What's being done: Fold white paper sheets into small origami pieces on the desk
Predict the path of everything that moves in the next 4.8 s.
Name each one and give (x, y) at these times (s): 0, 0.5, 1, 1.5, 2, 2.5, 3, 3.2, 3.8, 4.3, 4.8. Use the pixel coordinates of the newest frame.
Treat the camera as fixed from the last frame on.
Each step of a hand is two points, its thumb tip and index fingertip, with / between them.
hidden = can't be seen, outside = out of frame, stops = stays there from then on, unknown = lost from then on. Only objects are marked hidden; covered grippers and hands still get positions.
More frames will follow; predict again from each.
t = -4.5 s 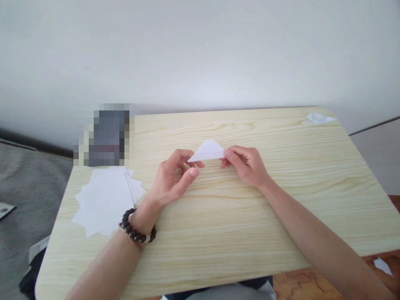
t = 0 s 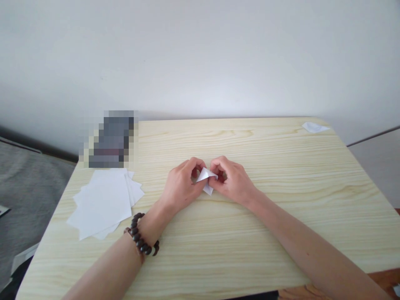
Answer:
folded white origami paper: (207, 178) (208, 172) (205, 169) (206, 170) (209, 172) (209, 177) (206, 180) (207, 181) (211, 181) (209, 177) (208, 176)
left hand: (205, 176)/(205, 171) (206, 170)/(207, 163) (201, 168)/(205, 159) (203, 166)/(206, 158) (206, 169)/(207, 159) (206, 169)/(207, 165) (206, 168)/(206, 166) (205, 169)/(206, 167) (208, 172)/(208, 170) (207, 168)/(204, 168) (207, 167)/(205, 166)
right hand: (212, 177)/(213, 173) (214, 172)/(212, 167) (218, 172)/(209, 169) (219, 170)/(207, 169) (216, 168)/(210, 165) (213, 170)/(208, 171) (211, 174)/(209, 173) (213, 172)/(208, 173) (212, 172)/(213, 175) (222, 171)/(211, 167) (216, 174)/(211, 169)

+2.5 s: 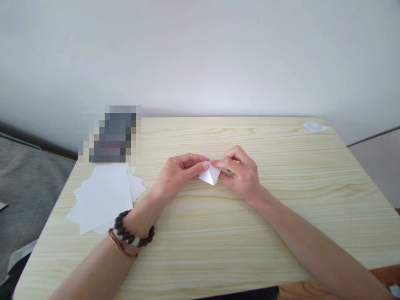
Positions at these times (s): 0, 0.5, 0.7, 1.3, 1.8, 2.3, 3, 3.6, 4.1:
right hand: (215, 166)/(210, 167) (213, 170)/(211, 169) (215, 168)/(210, 169) (214, 168)/(215, 171) (224, 167)/(213, 162) (218, 170)/(213, 164) (216, 169)/(211, 166) (219, 170)/(211, 170) (217, 167)/(218, 169)

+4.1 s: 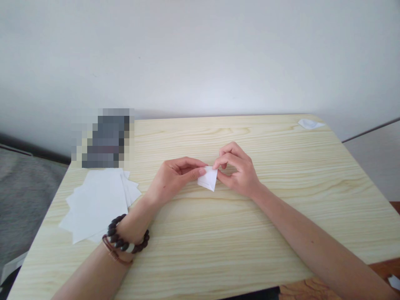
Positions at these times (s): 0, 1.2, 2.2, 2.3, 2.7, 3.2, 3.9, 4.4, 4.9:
folded white origami paper: (208, 178) (208, 176) (206, 169) (206, 169) (210, 170) (209, 172) (209, 166) stops
right hand: (213, 169)/(214, 171) (216, 171)/(212, 169) (214, 168)/(206, 166) (214, 168)/(206, 166) (215, 169)/(206, 168) (214, 170)/(209, 169) (215, 163)/(215, 173) (210, 167)/(216, 174) (214, 160)/(219, 173)

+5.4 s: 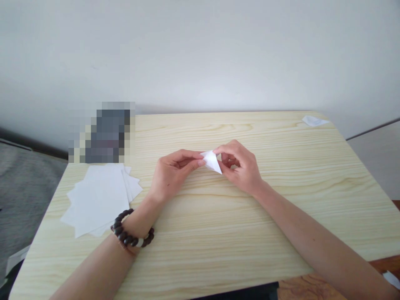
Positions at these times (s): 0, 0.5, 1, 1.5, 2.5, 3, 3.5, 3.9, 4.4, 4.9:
folded white origami paper: (211, 161) (209, 163) (209, 168) (208, 166) (209, 171) (209, 168) (208, 164) (209, 162) (208, 164) (206, 162)
right hand: (217, 163)/(214, 156) (218, 163)/(209, 160) (216, 166)/(207, 163) (217, 165)/(206, 162) (217, 170)/(210, 168) (217, 166)/(209, 164) (212, 165)/(212, 159) (213, 162)/(214, 160) (213, 160)/(214, 157) (212, 163)/(216, 152)

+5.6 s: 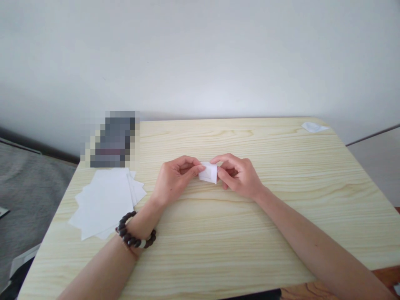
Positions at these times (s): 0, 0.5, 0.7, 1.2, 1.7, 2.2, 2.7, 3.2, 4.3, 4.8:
left hand: (205, 167)/(201, 168) (206, 167)/(201, 168) (206, 168)/(202, 169) (208, 169)/(203, 170) (206, 168)/(201, 169) (207, 169)/(201, 157) (209, 170)/(207, 168) (208, 170)/(208, 169) (212, 176)/(209, 179) (208, 168)/(206, 171)
right hand: (217, 171)/(211, 166) (218, 170)/(211, 170) (214, 171)/(212, 171) (214, 175)/(216, 176) (210, 173)/(212, 173) (213, 168)/(216, 169) (210, 171)/(212, 168) (213, 167)/(210, 161) (212, 168)/(212, 173) (213, 167)/(210, 167)

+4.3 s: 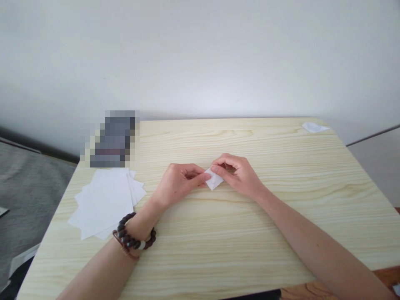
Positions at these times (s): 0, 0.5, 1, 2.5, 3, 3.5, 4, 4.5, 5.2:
folded white origami paper: (213, 178) (209, 170) (206, 173) (207, 171) (207, 168) (207, 167) (206, 167) (205, 170) (206, 171)
left hand: (212, 176)/(209, 180) (208, 168)/(206, 171) (207, 166)/(204, 168) (205, 168)/(203, 161) (206, 175)/(204, 169) (204, 170)/(204, 167) (199, 170)/(205, 169) (199, 166)/(202, 161) (201, 166)/(203, 164)
right hand: (212, 168)/(212, 173) (213, 167)/(210, 167) (210, 172)/(211, 166) (214, 168)/(213, 166) (220, 172)/(210, 164) (216, 170)/(210, 164) (213, 171)/(207, 172) (212, 166)/(210, 166) (212, 166)/(210, 167)

